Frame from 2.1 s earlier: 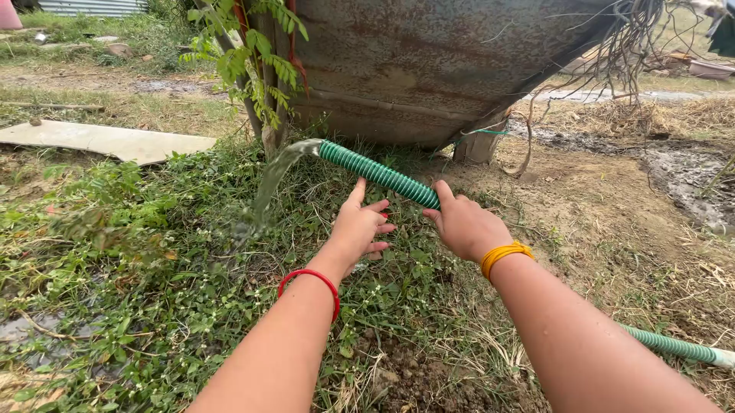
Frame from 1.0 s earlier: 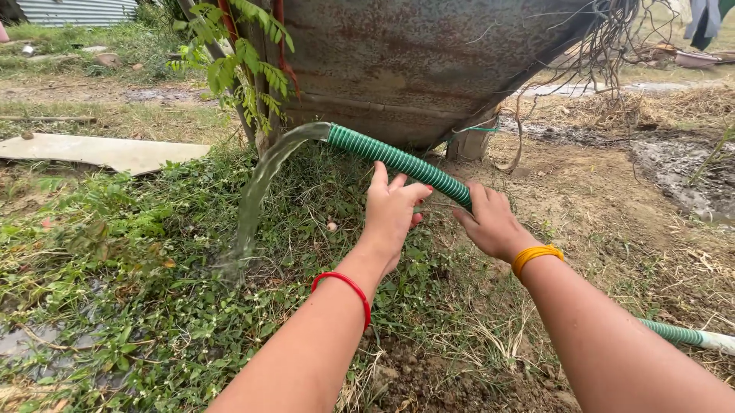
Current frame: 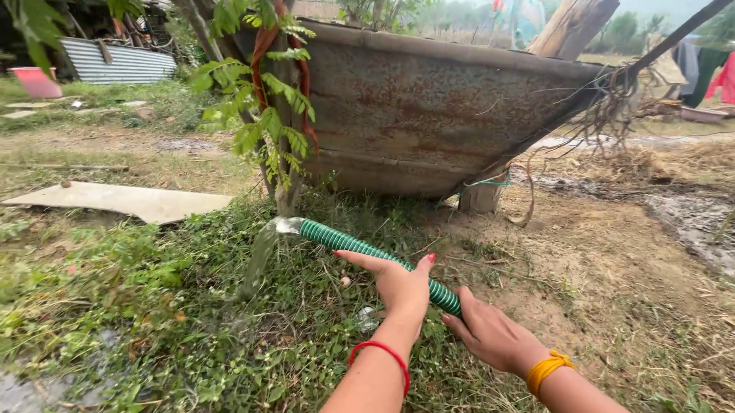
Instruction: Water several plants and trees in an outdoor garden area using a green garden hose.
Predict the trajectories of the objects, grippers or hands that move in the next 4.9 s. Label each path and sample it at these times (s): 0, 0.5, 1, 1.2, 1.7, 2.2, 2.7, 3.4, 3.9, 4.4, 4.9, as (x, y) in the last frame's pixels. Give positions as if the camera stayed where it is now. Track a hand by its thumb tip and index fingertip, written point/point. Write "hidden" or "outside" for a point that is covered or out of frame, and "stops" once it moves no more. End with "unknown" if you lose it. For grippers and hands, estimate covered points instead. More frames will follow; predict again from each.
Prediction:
green ribbed garden hose: (400, 266) (389, 331) (363, 324) (364, 323) (370, 311) (365, 316) (364, 321) (364, 326) (366, 326) (362, 297) (362, 299)
left hand: (426, 256)/(338, 258) (375, 308)/(315, 323) (319, 302)/(315, 308) (318, 305)/(316, 314) (312, 295)/(305, 294) (305, 294)/(312, 298) (305, 296)/(310, 301) (326, 296)/(309, 308) (335, 297)/(301, 309) (351, 280)/(303, 290) (347, 281)/(317, 288)
right hand: (447, 318)/(464, 307) (405, 349)/(414, 337) (403, 349)/(413, 338) (405, 349)/(418, 339) (414, 340)/(427, 334) (412, 345)/(426, 338) (410, 346)/(424, 340) (407, 351)/(424, 345) (400, 352)/(426, 349) (357, 305)/(373, 316) (363, 315)/(379, 306)

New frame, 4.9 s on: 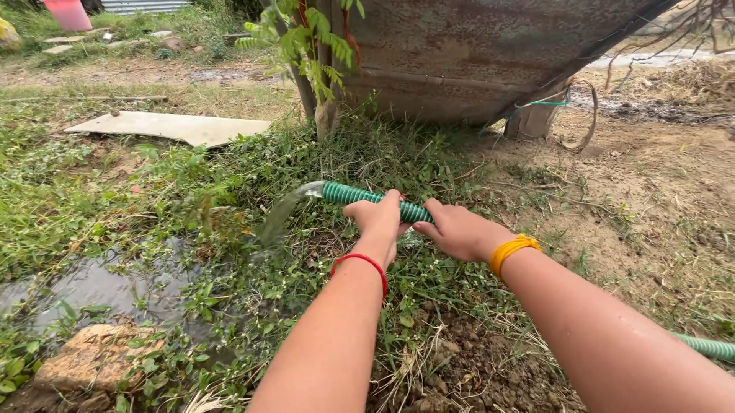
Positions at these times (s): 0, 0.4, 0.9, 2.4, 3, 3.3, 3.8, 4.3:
left hand: (397, 194)/(366, 203) (369, 179)/(381, 189) (364, 192)/(369, 198) (362, 195)/(371, 204) (361, 195)/(370, 201) (362, 194)/(371, 202) (365, 190)/(375, 202) (370, 195)/(377, 205)
right hand: (415, 226)/(430, 219) (429, 212)/(442, 202) (428, 225)/(440, 209) (424, 226)/(440, 213) (447, 235)/(440, 216) (445, 233)/(441, 217) (444, 230)/(445, 217) (441, 228)/(447, 217)

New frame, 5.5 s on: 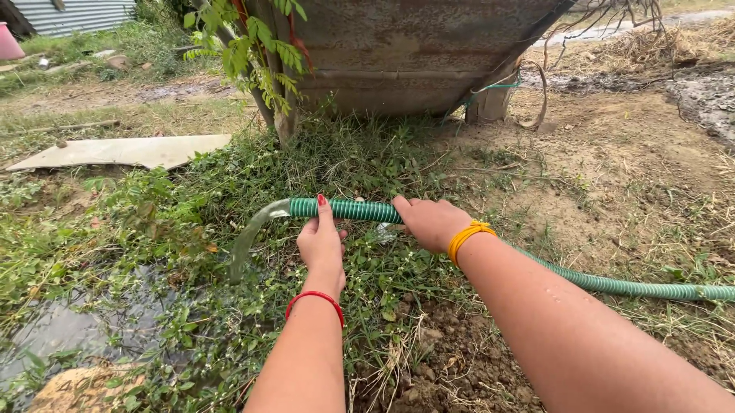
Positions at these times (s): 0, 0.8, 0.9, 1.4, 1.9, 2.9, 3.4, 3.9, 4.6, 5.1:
left hand: (323, 200)/(339, 215) (318, 207)/(336, 220) (318, 205)/(336, 219) (316, 206)/(334, 218) (313, 205)/(333, 220) (314, 205)/(335, 221) (307, 215)/(332, 233) (307, 212)/(335, 233) (315, 203)/(333, 232) (313, 203)/(330, 230)

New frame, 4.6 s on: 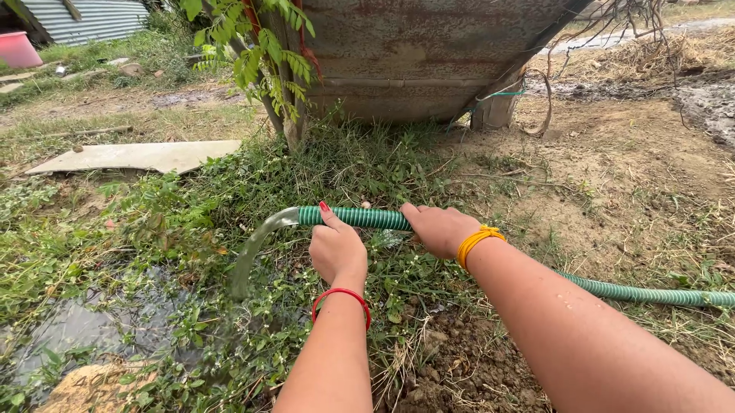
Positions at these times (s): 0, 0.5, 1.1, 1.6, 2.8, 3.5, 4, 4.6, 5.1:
green ribbed garden hose: (388, 219) (387, 218) (386, 219) (387, 219) (388, 221) (398, 234) (406, 211) (388, 188) (383, 225)
left hand: (322, 208)/(340, 236) (321, 208)/(337, 234) (321, 209)/(342, 235) (319, 208)/(342, 236) (326, 207)/(337, 223) (331, 195)/(320, 199) (341, 170)/(316, 186) (368, 157)/(298, 149) (363, 182)/(302, 167)
right hand: (425, 236)/(413, 220) (423, 235)/(412, 221) (421, 234)/(412, 220) (419, 236)/(411, 219) (421, 236)/(411, 220) (429, 254)/(438, 253) (444, 239)/(454, 232) (382, 200)/(396, 184) (393, 238)/(407, 272)

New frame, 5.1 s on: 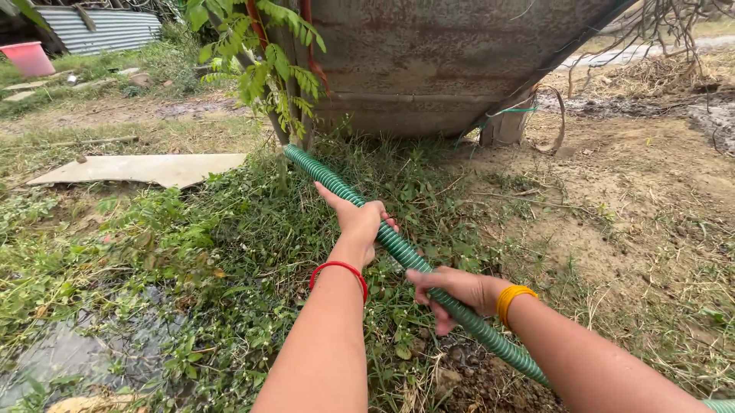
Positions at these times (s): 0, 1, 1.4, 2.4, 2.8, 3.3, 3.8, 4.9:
green ribbed garden hose: (402, 251) (415, 192) (411, 205) (415, 250) (420, 236) (426, 237) (417, 255) (413, 247)
left hand: (382, 205)/(317, 186) (445, 186)/(364, 163) (428, 209)/(363, 175) (418, 223)/(361, 180) (423, 201)/(362, 156) (432, 195)/(357, 154) (429, 212)/(352, 172) (413, 215)/(354, 175)
right hand: (413, 265)/(427, 302) (426, 236)/(450, 246) (427, 266)/(430, 270) (404, 264)/(416, 269) (411, 249)/(422, 246) (416, 248)/(426, 237) (403, 267)/(415, 259) (405, 267)/(400, 211)

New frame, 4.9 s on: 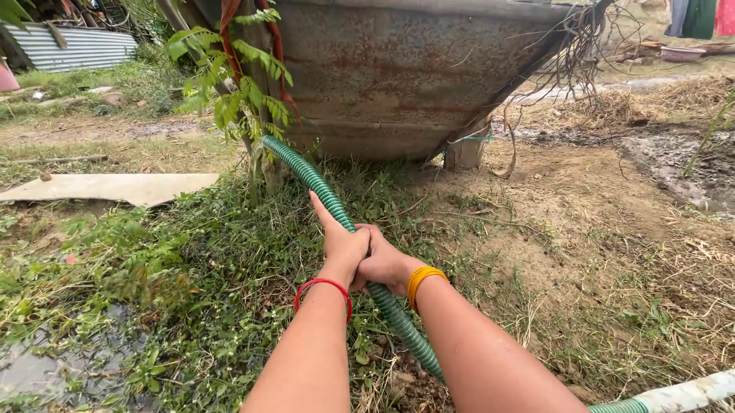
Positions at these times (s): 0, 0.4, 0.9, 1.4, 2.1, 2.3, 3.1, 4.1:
right hand: (354, 281)/(352, 228) (353, 279)/(350, 235) (356, 278)/(356, 229) (356, 278)/(354, 233) (356, 283)/(352, 237) (356, 283)/(354, 235) (359, 283)/(357, 238) (362, 292)/(358, 242)

